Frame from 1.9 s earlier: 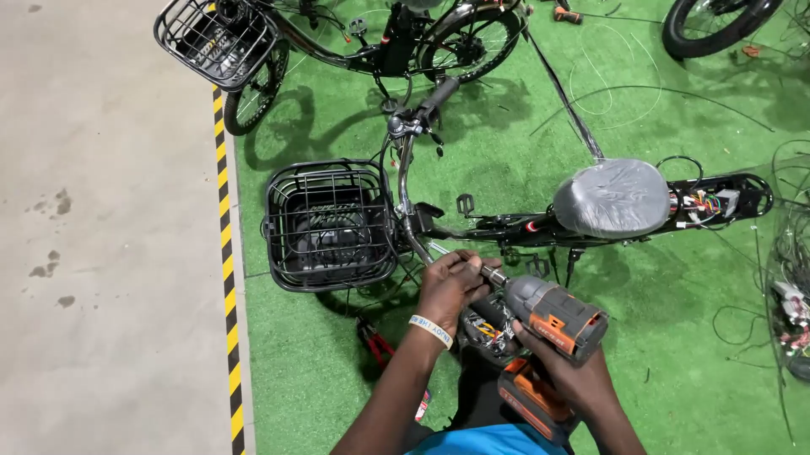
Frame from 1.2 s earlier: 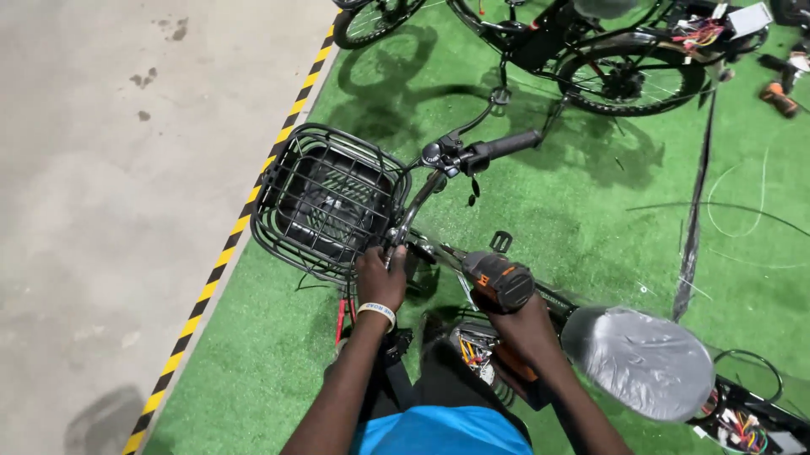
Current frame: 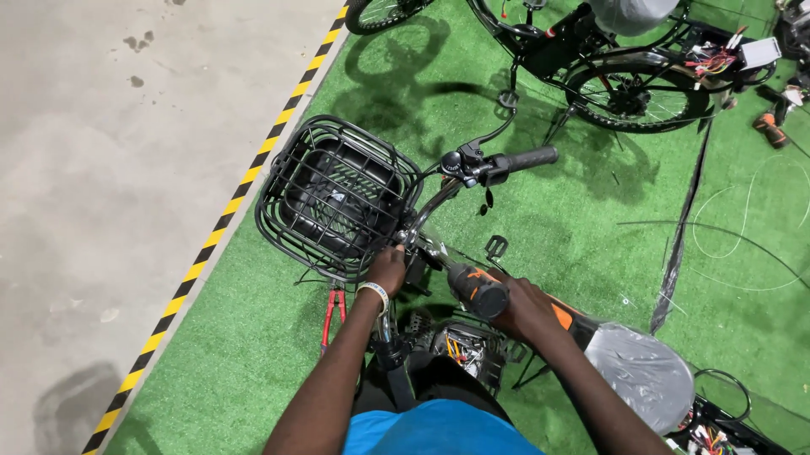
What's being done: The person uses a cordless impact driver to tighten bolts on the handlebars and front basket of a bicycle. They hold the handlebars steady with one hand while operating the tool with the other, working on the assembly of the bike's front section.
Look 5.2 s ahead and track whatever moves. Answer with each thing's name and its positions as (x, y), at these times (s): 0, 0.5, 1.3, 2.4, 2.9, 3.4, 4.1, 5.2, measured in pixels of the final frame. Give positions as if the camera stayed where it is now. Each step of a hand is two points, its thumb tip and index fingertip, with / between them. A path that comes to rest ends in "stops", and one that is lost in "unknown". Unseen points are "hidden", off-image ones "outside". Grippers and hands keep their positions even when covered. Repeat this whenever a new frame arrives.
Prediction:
orange and grey cordless impact driver: (487, 297) (480, 305) (480, 304) (473, 303) (480, 308) (478, 312) (485, 307) (484, 307)
left hand: (399, 245)/(402, 254) (399, 244)/(405, 261) (402, 245)/(407, 261) (402, 240)/(394, 259) (403, 250)/(410, 267) (409, 248)/(412, 267) (412, 242)/(406, 267) (417, 236)/(409, 265)
right hand: (497, 311)/(492, 285) (454, 308)/(466, 288) (460, 318)/(459, 315) (443, 302)/(461, 290) (469, 330)/(480, 302) (483, 340)/(483, 298) (493, 332)/(483, 324) (475, 322)/(478, 310)

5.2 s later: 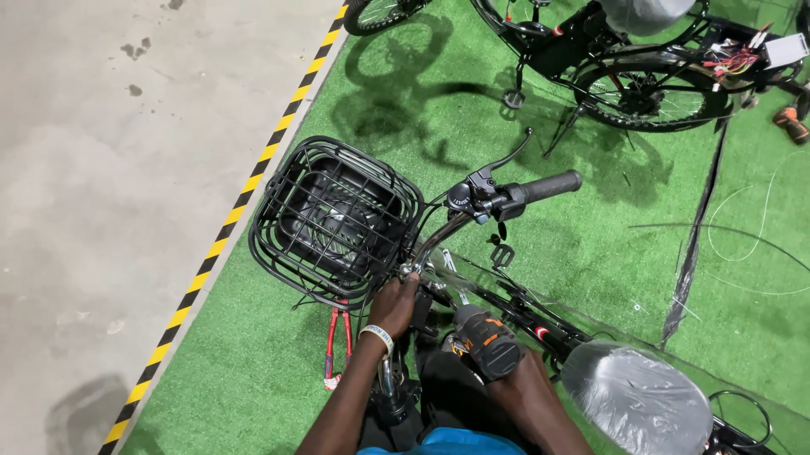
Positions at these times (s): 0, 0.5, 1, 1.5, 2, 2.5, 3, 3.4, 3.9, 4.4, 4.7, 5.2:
orange and grey cordless impact driver: (489, 348) (495, 338) (498, 333) (502, 328) (502, 323) (501, 316) (500, 316) (499, 324) (498, 321) (502, 316) (499, 313) (568, 291)
black bicycle with front basket: (453, 293) (453, 280) (448, 267) (449, 262) (447, 257) (448, 261) (446, 262) (448, 264) (449, 264) (450, 263) (448, 260) (456, 271)
left hand: (417, 270)/(410, 297) (413, 267)/(412, 294) (416, 270)/(413, 297) (417, 275)/(408, 283) (415, 273)/(412, 288) (415, 270)/(404, 278) (415, 273)/(410, 287) (415, 271)/(405, 278) (412, 272)/(405, 279) (412, 273)/(407, 282) (411, 273)/(402, 277) (408, 372)/(405, 349)
right hand: (479, 365)/(483, 349) (473, 360)/(479, 336) (481, 354)/(485, 334) (486, 358)/(484, 321) (498, 356)/(498, 327) (526, 344)/(511, 313) (518, 343)/(502, 308) (505, 351)/(499, 332) (515, 344)/(498, 316) (512, 348)/(506, 320) (519, 342)/(511, 318) (554, 321)/(550, 301)

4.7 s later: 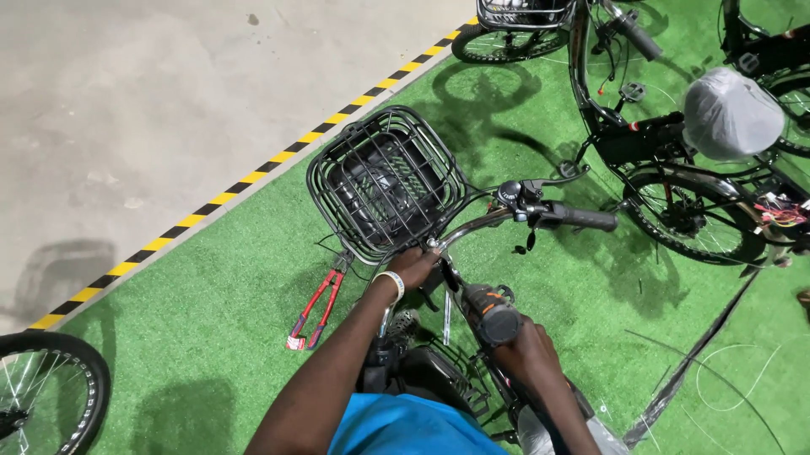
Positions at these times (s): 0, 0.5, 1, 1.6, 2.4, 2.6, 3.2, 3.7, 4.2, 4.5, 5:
orange and grey cordless impact driver: (495, 321) (565, 326) (524, 410) outside outside (455, 452) (463, 342) (332, 238) (266, 67) (331, 6) outside
black bicycle with front basket: (453, 278) (463, 295) (449, 312) (430, 343) (469, 332) (477, 324) (447, 295) (387, 251) (490, 351) stops
left hand: (438, 248)/(423, 254) (404, 322)/(410, 303) (385, 336)/(362, 315) (403, 368)/(378, 318) (473, 272)/(474, 210) (480, 269)/(480, 201) (388, 303)/(386, 280) (301, 251)/(325, 253) outside/(292, 1) outside outside
right hand: (502, 353)/(502, 330) (541, 347)/(544, 329) (487, 409)/(500, 385) (389, 437)/(420, 414) (421, 431)/(444, 412) (435, 417)/(443, 417) (443, 314)/(427, 314) (328, 208)/(310, 203) (250, 49)/(247, 61) outside outside

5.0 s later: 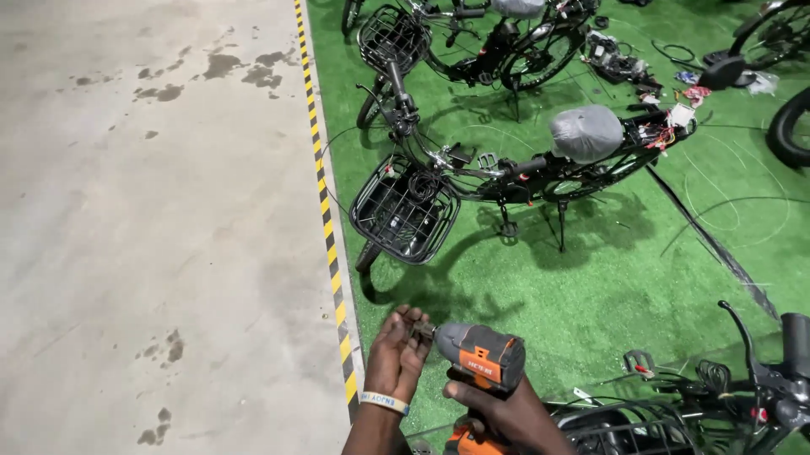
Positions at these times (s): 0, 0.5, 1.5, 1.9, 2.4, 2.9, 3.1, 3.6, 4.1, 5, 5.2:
orange and grey cordless impact driver: (481, 367) (484, 249) (537, 114) (513, 106) (493, 99) (489, 114) (488, 102) (488, 112) stops
black bicycle with basket and loose cable: (487, 190) (487, 190) (487, 190) (455, 203) (440, 202) (430, 213) (430, 210) (447, 203) (449, 205) (447, 206) (440, 204)
left hand: (400, 317)/(406, 308) (436, 201)/(443, 199) (480, 121)/(486, 119) (480, 150)/(473, 154) (463, 139)/(458, 156) (446, 147)/(449, 168) (441, 148)/(446, 169) (440, 142)/(449, 161) (440, 141)/(449, 161) (443, 147)/(460, 153) (441, 148)/(461, 156)
right hand: (448, 387)/(449, 348) (457, 246)/(453, 261) (529, 126)/(521, 119) (510, 115)/(501, 112) (503, 103)/(503, 108) (501, 113)/(495, 115) (492, 111)/(489, 117) (494, 127)/(493, 128) (501, 124)/(495, 127) (503, 113)/(486, 118) (502, 113)/(489, 120)

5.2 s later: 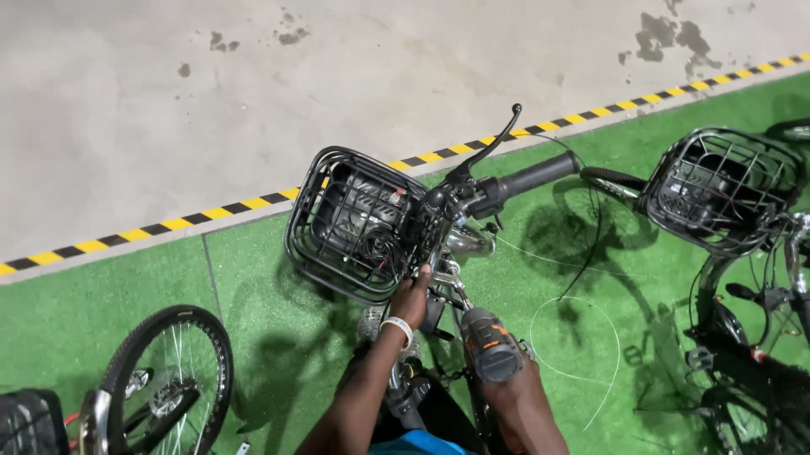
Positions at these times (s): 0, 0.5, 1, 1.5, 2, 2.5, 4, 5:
orange and grey cordless impact driver: (491, 349) (500, 338) (510, 331) (507, 334) (509, 329) (504, 342) (502, 329) (498, 326)
left hand: (426, 265)/(422, 299) (435, 263)/(425, 280) (434, 262)/(421, 274) (436, 266)/(417, 271) (437, 263)/(415, 269) (436, 266)/(419, 278) stops
right hand: (491, 369)/(486, 345) (487, 363)/(498, 343) (495, 353)/(505, 337) (500, 363)/(502, 328) (504, 357)/(511, 320) (494, 366)/(509, 335) (509, 364)/(511, 328) (518, 365)/(510, 328)

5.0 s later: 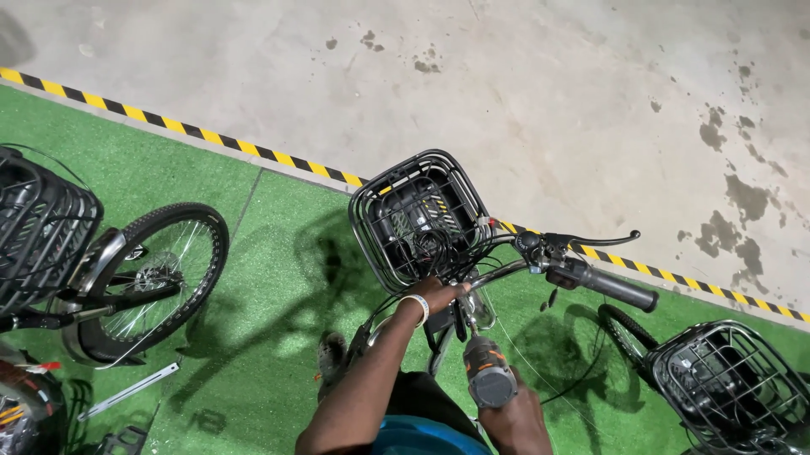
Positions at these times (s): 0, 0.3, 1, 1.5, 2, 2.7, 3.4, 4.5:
orange and grey cordless impact driver: (489, 374) (489, 373) (488, 370) (483, 377) (493, 397) (489, 389) (472, 400) (473, 304)
black bicycle with basket and loose cable: (458, 313) (458, 313) (457, 312) (462, 312) (464, 319) (484, 312) (497, 321) (588, 322)
left hand: (473, 286)/(447, 297) (472, 285)/(448, 304) (471, 284)/(447, 291) (473, 287)/(445, 297) (481, 287)/(458, 302) (453, 288)/(436, 287) (466, 291)/(462, 298) (647, 362)/(687, 395)
right hand: (490, 416)/(497, 382) (487, 404)/(497, 378) (491, 405)/(498, 370) (497, 416)/(497, 388) (495, 415)/(497, 387) (482, 392)/(484, 386) (447, 384)/(462, 386) (501, 306)/(483, 318)

